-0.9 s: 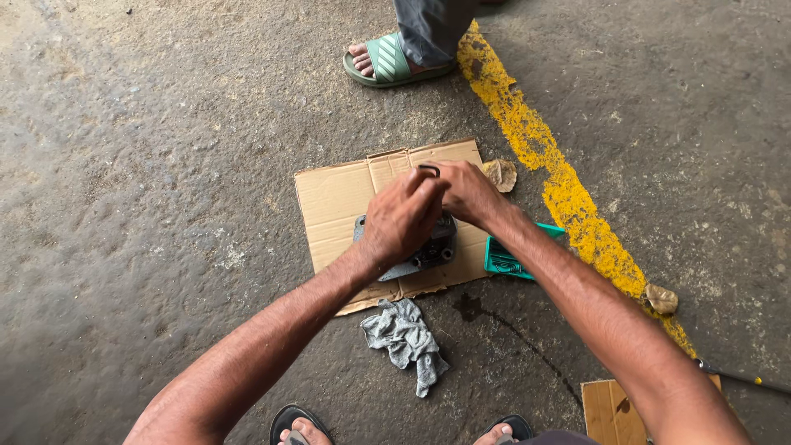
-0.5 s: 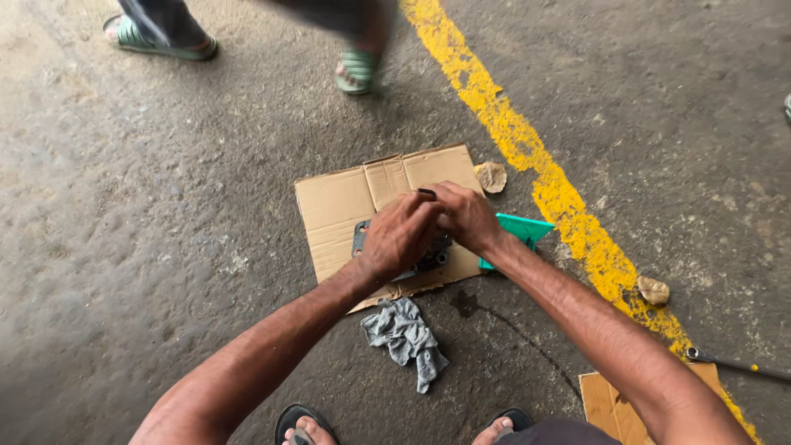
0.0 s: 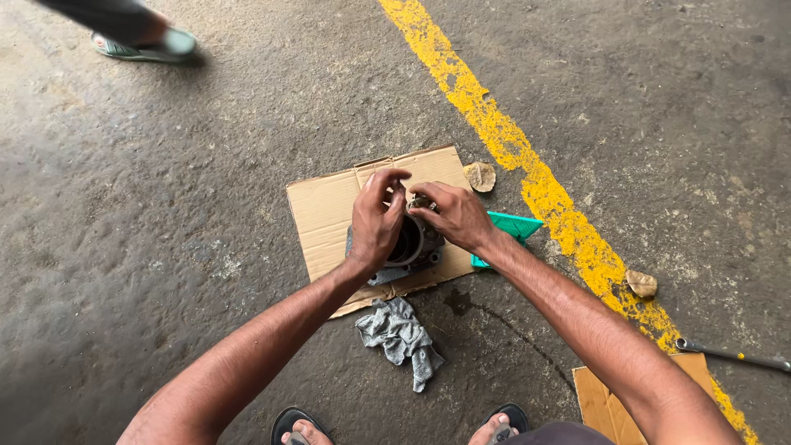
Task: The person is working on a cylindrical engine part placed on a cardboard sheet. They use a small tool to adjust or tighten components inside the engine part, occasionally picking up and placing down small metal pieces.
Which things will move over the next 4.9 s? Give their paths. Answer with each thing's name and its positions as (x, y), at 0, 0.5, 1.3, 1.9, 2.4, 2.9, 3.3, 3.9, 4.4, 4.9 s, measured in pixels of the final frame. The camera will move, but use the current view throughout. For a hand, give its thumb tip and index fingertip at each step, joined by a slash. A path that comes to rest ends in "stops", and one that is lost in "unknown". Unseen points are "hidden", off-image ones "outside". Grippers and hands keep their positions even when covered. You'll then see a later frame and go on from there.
small dark metal pin: hidden hidden hidden hidden hidden (427, 193) (421, 196) (421, 198) (432, 202) (439, 160)
left hand: (402, 187)/(405, 173) (394, 182)/(403, 176) (415, 194)/(411, 202) (406, 185)/(405, 196) (409, 205)/(400, 211) (418, 211)/(415, 199) (415, 205)/(416, 198) (420, 201)/(414, 200) (422, 204)/(424, 199) (430, 167)/(437, 143)
right hand: (412, 214)/(415, 191) (419, 210)/(421, 191) (424, 211)/(424, 181) (422, 195)/(427, 189) (418, 194)/(417, 187) (428, 190)/(430, 187) (434, 187)/(432, 190) (426, 205)/(425, 194) (435, 205)/(436, 199) (438, 189)/(435, 175)

